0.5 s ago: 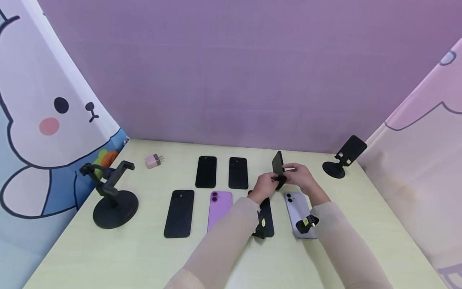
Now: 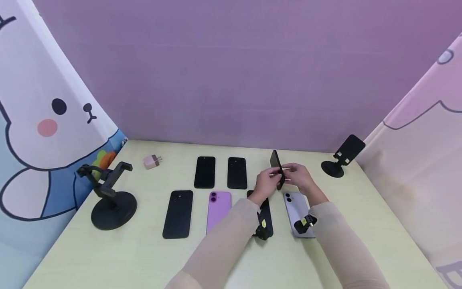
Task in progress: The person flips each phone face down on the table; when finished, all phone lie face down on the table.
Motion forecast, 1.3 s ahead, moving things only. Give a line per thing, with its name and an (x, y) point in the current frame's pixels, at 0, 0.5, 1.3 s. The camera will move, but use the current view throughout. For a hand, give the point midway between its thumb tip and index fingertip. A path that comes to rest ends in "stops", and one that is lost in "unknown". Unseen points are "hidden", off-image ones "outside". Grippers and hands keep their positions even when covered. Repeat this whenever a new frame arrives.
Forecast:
left hand: (281, 171) (273, 172) (267, 177)
right hand: (282, 170) (277, 177) (275, 179)

